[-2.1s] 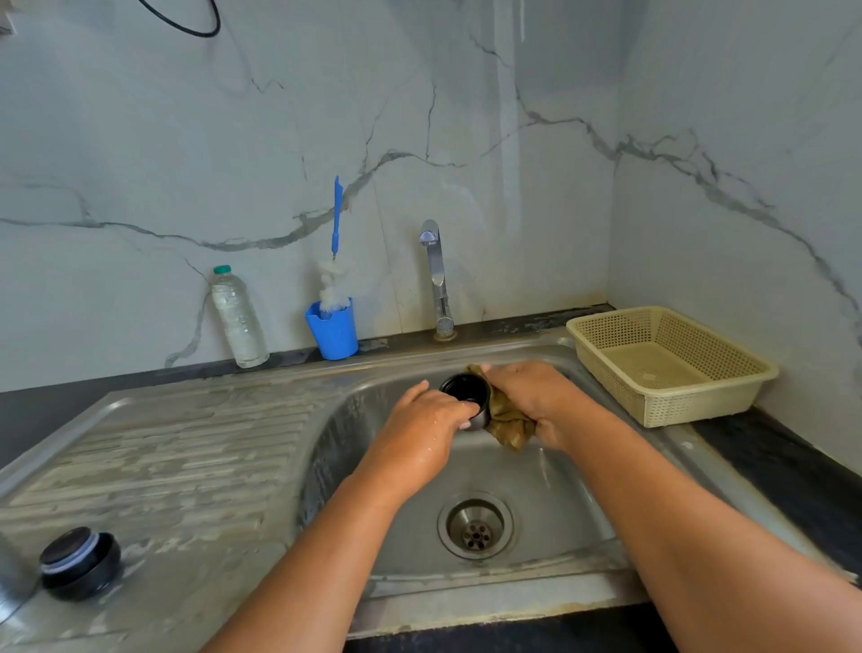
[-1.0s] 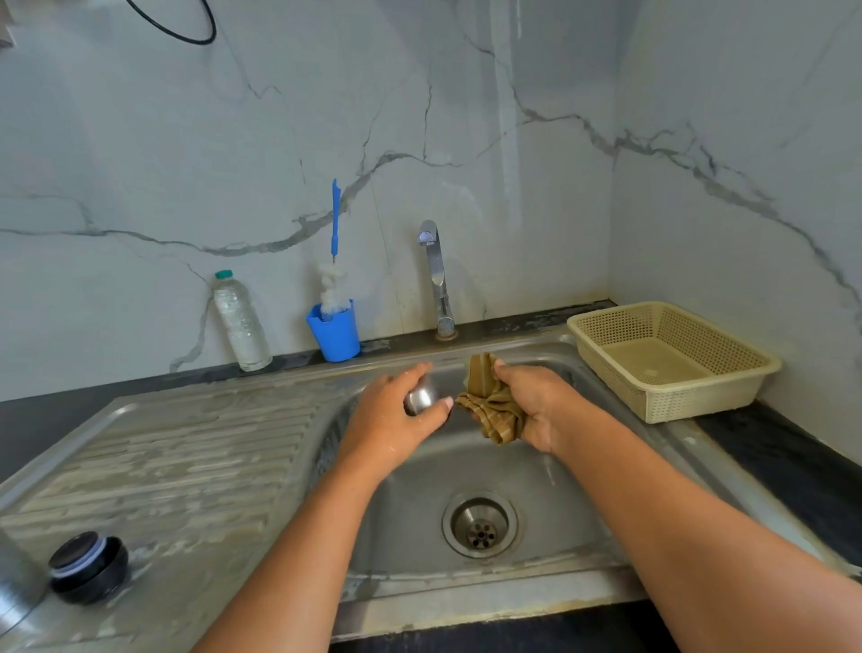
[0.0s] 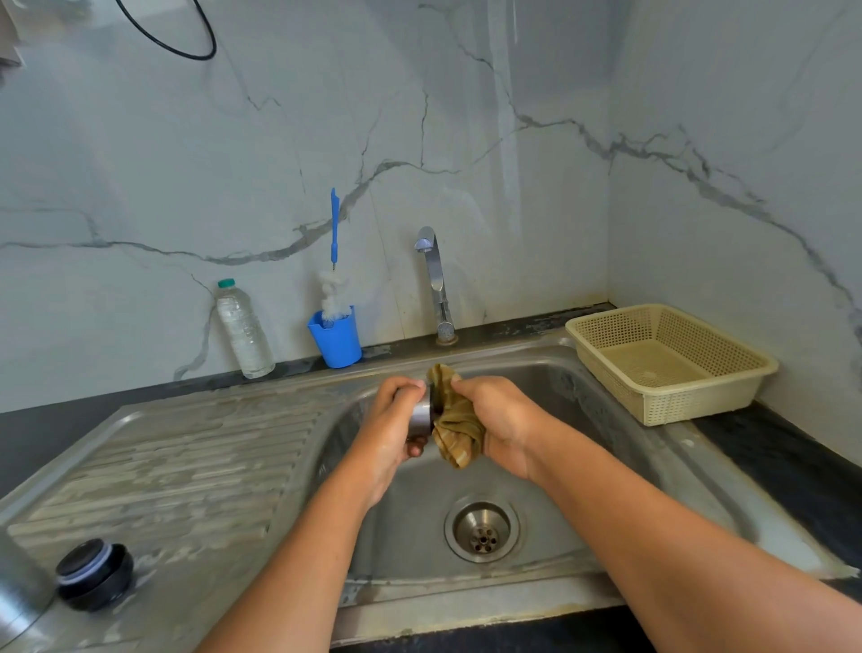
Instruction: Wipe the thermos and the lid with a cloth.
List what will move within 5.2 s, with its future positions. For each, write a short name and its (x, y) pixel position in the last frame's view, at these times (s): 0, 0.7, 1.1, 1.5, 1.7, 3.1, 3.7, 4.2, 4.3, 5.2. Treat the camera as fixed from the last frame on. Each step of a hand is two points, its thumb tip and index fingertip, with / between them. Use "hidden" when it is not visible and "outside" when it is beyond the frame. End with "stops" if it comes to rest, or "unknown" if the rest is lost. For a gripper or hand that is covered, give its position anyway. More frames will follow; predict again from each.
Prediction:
steel thermos cup lid: (420, 411) (405, 413) (409, 413) (422, 404) (422, 402) (363, 377) (128, 582) (101, 625) (105, 622) (120, 624)
brown checked cloth: (455, 419) (410, 406) (435, 403) (467, 399) (458, 414) (471, 377) (222, 493) (190, 529) (190, 529) (506, 412)
left hand: (422, 386)/(424, 394) (396, 384)/(417, 403) (400, 385)/(411, 400) (422, 368)/(430, 380) (414, 373)/(426, 383) (386, 351)/(353, 354) (205, 551)/(179, 501) (196, 592)/(156, 576) (198, 588)/(171, 561) (477, 383)/(479, 375)
right hand: (453, 383)/(432, 402) (427, 435)/(415, 440) (422, 419)/(416, 436) (453, 388)/(436, 388) (436, 392)/(426, 410) (474, 347)/(452, 363) (272, 461)/(276, 426) (258, 474)/(259, 452) (263, 471)/(259, 453) (529, 363)/(508, 369)

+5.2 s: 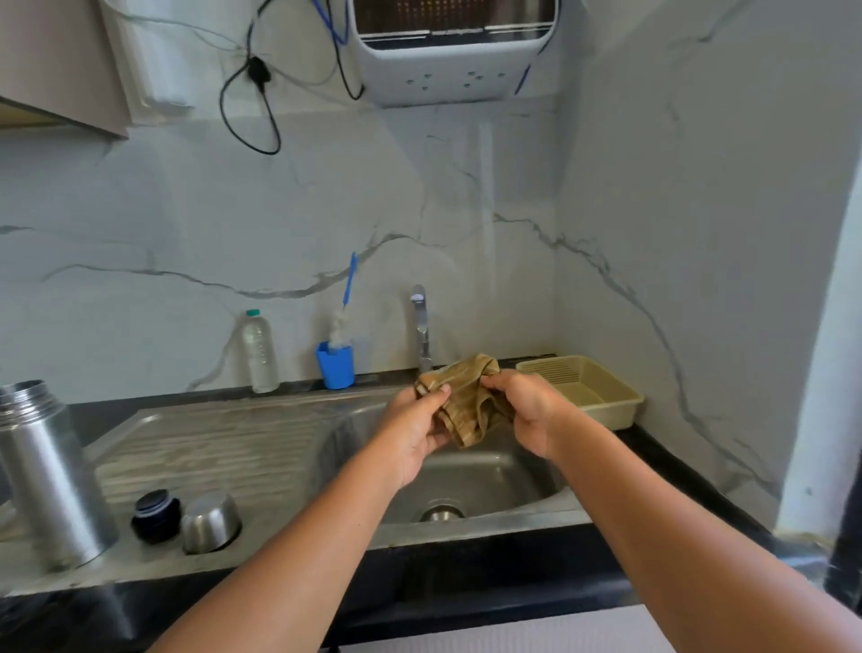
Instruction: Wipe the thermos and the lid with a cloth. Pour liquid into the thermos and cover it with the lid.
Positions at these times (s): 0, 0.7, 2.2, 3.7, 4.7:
brown checked cloth: (465, 396) (569, 349) (579, 394) hidden hidden
clear plastic water bottle: (259, 354) (259, 354) (259, 354) (264, 354) (218, 306)
green bottle cap: (252, 312) (252, 312) (252, 312) (256, 315) (189, 210)
left hand: (449, 390)/(451, 386) (559, 347)/(557, 347) (411, 381)/(394, 355) (281, 344)/(256, 341) (248, 283)/(210, 275)
right hand: (483, 379)/(470, 384) (579, 349)/(575, 341) (436, 367)/(456, 346) (274, 342)/(279, 333) (167, 227)/(225, 235)

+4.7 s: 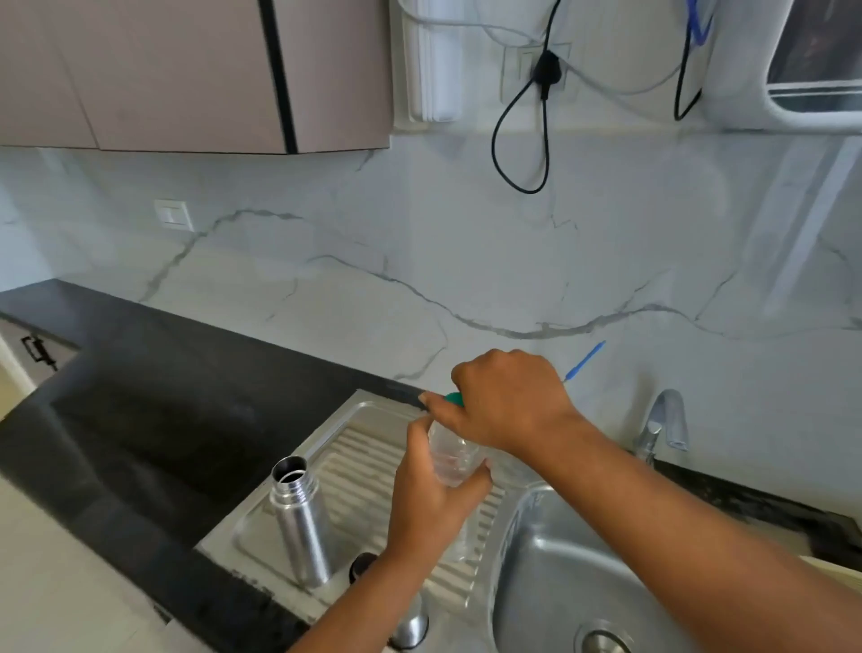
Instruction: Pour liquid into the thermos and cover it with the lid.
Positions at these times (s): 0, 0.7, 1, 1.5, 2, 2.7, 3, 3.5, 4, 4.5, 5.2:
clear plastic water bottle: (455, 471) (292, 517) (241, 514) (205, 513) (190, 502) (180, 486) (178, 477) (180, 466) (185, 457) (193, 444) (200, 430)
green bottle cap: (455, 400) (296, 415) (257, 427) (318, 455) (327, 468) (329, 466) (327, 466) (327, 468) (330, 468) stops
left hand: (494, 470)/(453, 425) (329, 493)/(316, 443) (288, 496)/(276, 448) (253, 519)/(259, 465) (224, 521)/(243, 457) (213, 511)/(250, 443) (204, 508)/(246, 449) (204, 498)/(250, 439) (207, 486)/(258, 432) (205, 474)/(263, 427) (209, 458)/(266, 422)
right hand: (426, 388)/(480, 401) (307, 410)/(289, 414) (277, 425)/(268, 424) (327, 456)/(318, 451) (332, 471)/(324, 462) (330, 466)/(325, 456) (329, 467)/(323, 458) (331, 470)/(322, 460) (330, 469)/(324, 459) (337, 468)/(329, 460) (339, 469)/(330, 460)

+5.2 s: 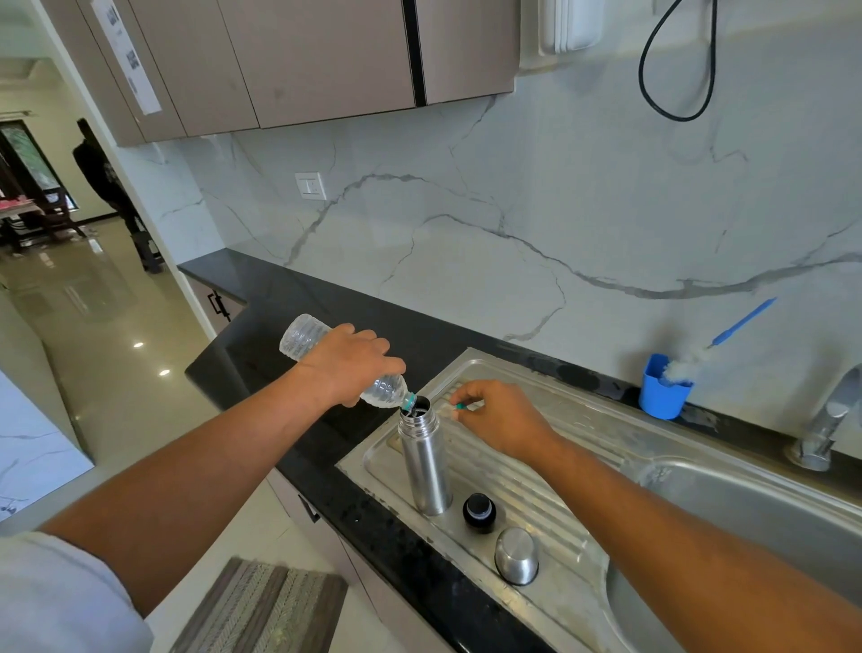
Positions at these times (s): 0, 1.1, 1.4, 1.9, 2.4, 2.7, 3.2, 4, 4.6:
clear plastic water bottle: (345, 364) (352, 353) (350, 350) (351, 347) (359, 341) (364, 342) (365, 341) (525, 395) (551, 409)
green bottle cap: (461, 405) (464, 410) (465, 409) (465, 408) (466, 408) (466, 407) (468, 407) (576, 327) (631, 382)
left hand: (351, 388)/(396, 363) (353, 379)/(401, 359) (353, 378)/(401, 358) (354, 370)/(403, 354) (361, 367)/(410, 352) (365, 371)/(415, 354) (367, 368)/(419, 351) (570, 400)/(551, 336) (591, 419)/(585, 361)
right hand: (460, 410)/(451, 402) (460, 414)/(454, 404) (463, 412)/(456, 402) (466, 412)/(456, 402) (464, 413)/(457, 400) (465, 412)/(456, 400) (465, 412)/(457, 401) (578, 339)/(565, 316) (613, 358)/(643, 386)

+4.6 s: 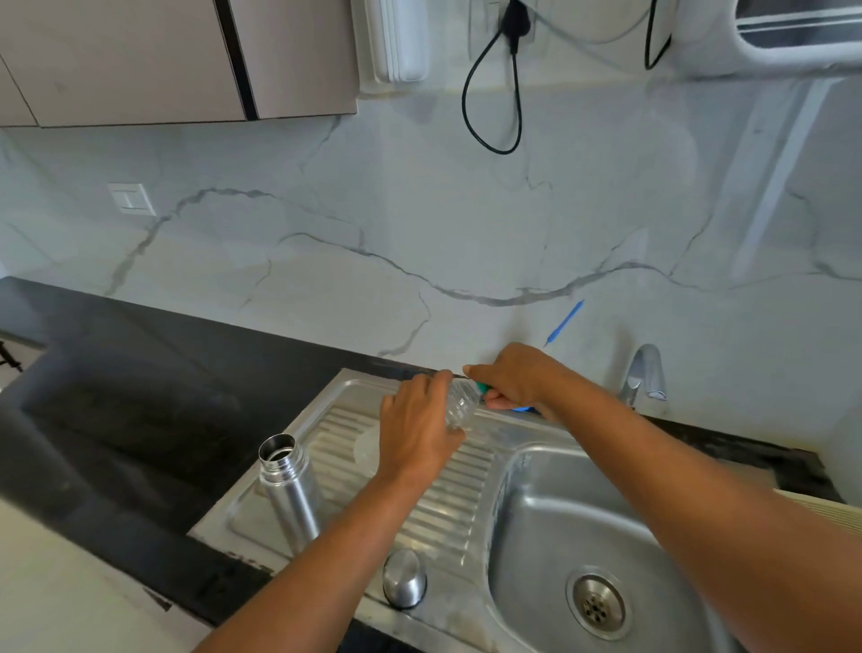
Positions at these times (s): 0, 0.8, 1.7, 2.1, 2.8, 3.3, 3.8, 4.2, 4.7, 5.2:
clear plastic water bottle: (420, 423) (472, 360) stops
green bottle cap: (483, 388) (475, 328) stops
black thermos stopper: hidden hidden hidden hidden hidden (348, 541) (356, 521) (304, 410) (272, 433) (276, 448)
left hand: (457, 426)/(446, 372) (461, 432)/(427, 388) (459, 421)/(431, 383) (460, 419)/(432, 383) (414, 466)/(397, 428) (329, 535)/(283, 518) (331, 485)/(250, 464) (320, 473)/(279, 450) (320, 477)/(284, 454) (326, 477)/(286, 453)
right hand: (468, 367)/(494, 389) (480, 331)/(479, 325) (490, 325)/(488, 318) (487, 327)/(487, 316) (414, 460)/(414, 452) (340, 544)/(340, 517) (356, 535)/(358, 510) (296, 409)/(305, 391) (276, 446)/(270, 416) (285, 459)/(259, 442)

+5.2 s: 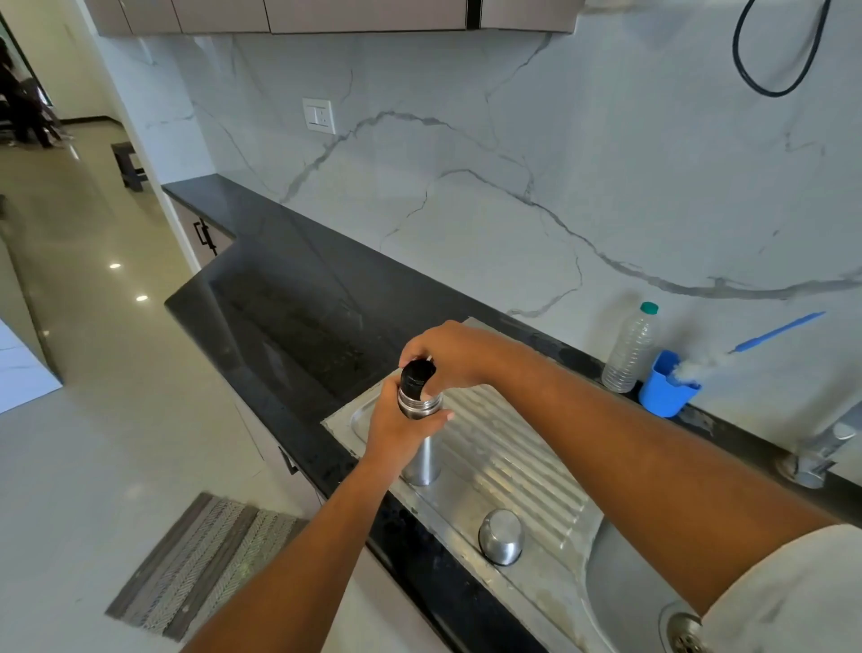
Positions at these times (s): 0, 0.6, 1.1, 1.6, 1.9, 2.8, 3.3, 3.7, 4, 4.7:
steel thermos cup lid: (501, 536) (501, 536) (501, 536) (501, 536) (501, 536) (501, 536) (496, 536) (469, 395) (430, 362) (418, 384)
right hand: (424, 390)/(403, 366) (419, 392)/(405, 376) (410, 396)/(399, 373) (404, 393)/(415, 367) (399, 387)/(422, 376) (468, 477)/(474, 446) (505, 564)/(486, 519) (470, 420)/(467, 382) (431, 385)/(413, 343) (403, 386)/(411, 368)

